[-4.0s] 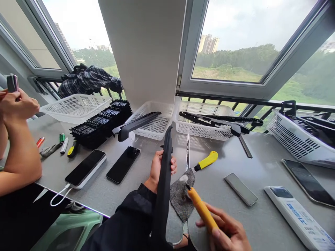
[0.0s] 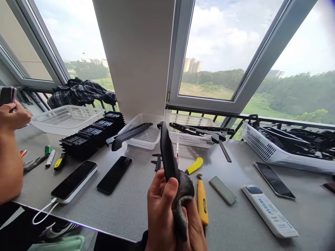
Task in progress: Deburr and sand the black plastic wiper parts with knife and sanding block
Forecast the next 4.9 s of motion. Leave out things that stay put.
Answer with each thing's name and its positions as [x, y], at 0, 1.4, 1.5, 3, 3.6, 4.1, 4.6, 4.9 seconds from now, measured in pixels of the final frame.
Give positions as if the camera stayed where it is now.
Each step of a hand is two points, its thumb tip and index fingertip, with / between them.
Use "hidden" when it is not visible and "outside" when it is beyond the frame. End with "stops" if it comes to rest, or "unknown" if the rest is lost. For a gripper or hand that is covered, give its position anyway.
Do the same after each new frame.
grey cloth: [183, 201] [158, 207] [161, 198] [181, 186] stops
long black plastic wiper part: [170, 166] [144, 180] [149, 177] [149, 173] [147, 169] [162, 173] [168, 178] [161, 180]
black caliper: [158, 162] [158, 162] [158, 162] [158, 162] [142, 170] [157, 176] [180, 184] [181, 188]
left hand: [173, 176]/[173, 166] [133, 169]/[143, 164] [145, 172]/[155, 168] [148, 198]/[149, 184] [155, 198]/[155, 178] [157, 188]/[164, 178] [171, 190]/[173, 182] [168, 189]/[167, 181]
right hand: [177, 205]/[177, 180] [164, 224]/[154, 205] [164, 209]/[155, 192] [163, 193]/[162, 184] [161, 185]/[162, 189] unknown

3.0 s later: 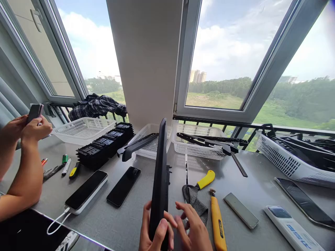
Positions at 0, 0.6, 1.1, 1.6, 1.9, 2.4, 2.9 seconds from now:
long black plastic wiper part: [160, 185] [158, 181] [173, 186] [179, 191] [172, 194] [172, 199] [196, 207]
black caliper: [169, 174] [155, 181] [171, 189] [195, 201] [196, 206] [195, 207] [189, 205]
left hand: [160, 213]/[159, 198] [167, 213]/[166, 191] [169, 202]/[175, 192] [183, 205]/[184, 196] [180, 205]/[178, 195] [180, 207]/[170, 189] [205, 214]/[208, 204]
right hand: [174, 208]/[173, 198] [171, 199]/[172, 203] unknown

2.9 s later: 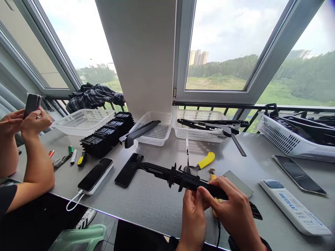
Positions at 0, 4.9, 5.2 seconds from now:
long black plastic wiper part: [195, 183] [139, 132] [145, 132]
black caliper: [187, 180] [192, 164] [192, 164]
left hand: [203, 187]/[206, 180] [133, 142]/[127, 135] [176, 167]/[174, 156]
right hand: [200, 187]/[208, 191] [294, 184]/[262, 209] [264, 173]/[249, 198]

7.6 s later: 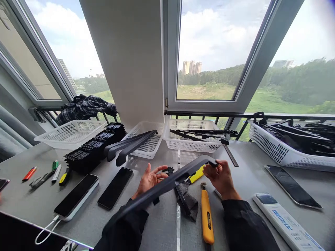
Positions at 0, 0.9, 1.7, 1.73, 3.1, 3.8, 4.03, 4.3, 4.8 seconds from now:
black caliper: [179, 192] [176, 180] [175, 164] [175, 164] [179, 168] [179, 167] [178, 168] [178, 167] [181, 164]
long black plastic wiper part: [165, 185] [161, 204] [164, 204] [163, 204] [164, 207] stops
left hand: [153, 163]/[168, 169] [163, 173]/[168, 168] [161, 167]/[173, 174] [161, 167]/[173, 175] [166, 171]/[175, 187] [166, 170]/[175, 188] [165, 169]/[175, 187] [165, 169]/[175, 187] [170, 178]/[173, 173]
right hand: [215, 157]/[220, 173] [176, 189]/[175, 184] [182, 170]/[180, 168] [181, 170]/[180, 168] [187, 174]/[182, 170] [187, 174]/[180, 169] [186, 173]/[179, 169] [187, 173]/[179, 168] [189, 171]/[183, 164]

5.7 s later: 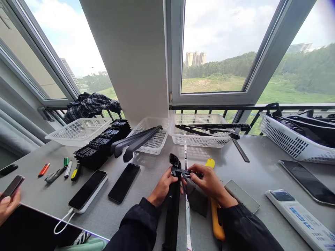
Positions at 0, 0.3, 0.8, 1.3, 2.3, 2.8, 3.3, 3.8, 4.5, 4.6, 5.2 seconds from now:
black caliper: [184, 173] [192, 160] [191, 162] [185, 165] [185, 166] [186, 165] [186, 165] [186, 165] [191, 164] [192, 164] [188, 166]
long black plastic wiper part: [173, 202] [174, 196] [169, 194] [170, 193] [169, 194] [168, 195] [167, 196] [167, 196] [170, 194] [170, 194] [171, 190]
left hand: [180, 177]/[181, 173] [178, 173]/[184, 175] [176, 170]/[181, 169] [176, 169]/[183, 169] [174, 167]/[185, 172] [172, 167]/[187, 174] [172, 164]/[188, 175] [171, 164]/[187, 175] [170, 165]/[183, 172] [171, 165]/[184, 172] [176, 173]/[185, 167]
right hand: [191, 174]/[188, 175] [195, 164]/[193, 161] [194, 167]/[192, 161] [192, 170]/[188, 165] [193, 171]/[190, 168] stops

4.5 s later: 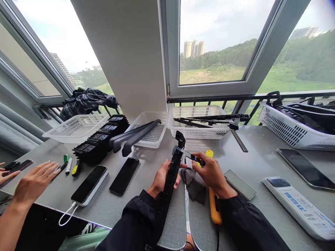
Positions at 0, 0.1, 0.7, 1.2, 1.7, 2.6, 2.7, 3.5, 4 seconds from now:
black caliper: [189, 155] [189, 155] [186, 158] [197, 148] [192, 153] [186, 154] stops
long black plastic wiper part: [169, 185] [168, 185] [170, 181] [181, 159] [176, 155] [177, 152] stops
left hand: [168, 158]/[181, 163] [169, 158]/[182, 164] [174, 165]/[183, 159] [175, 163]/[186, 166] [174, 161]/[180, 169] [175, 166]/[179, 156] [174, 165]/[178, 155] [178, 167]/[182, 161] [177, 165]/[181, 160]
right hand: [193, 161]/[191, 157] [194, 162]/[191, 157] [192, 163]/[189, 158] [200, 154]/[198, 148] [196, 159]/[195, 151] [197, 160]/[192, 155] [199, 160]/[194, 154] [196, 159]/[194, 151] [194, 158]/[193, 150]

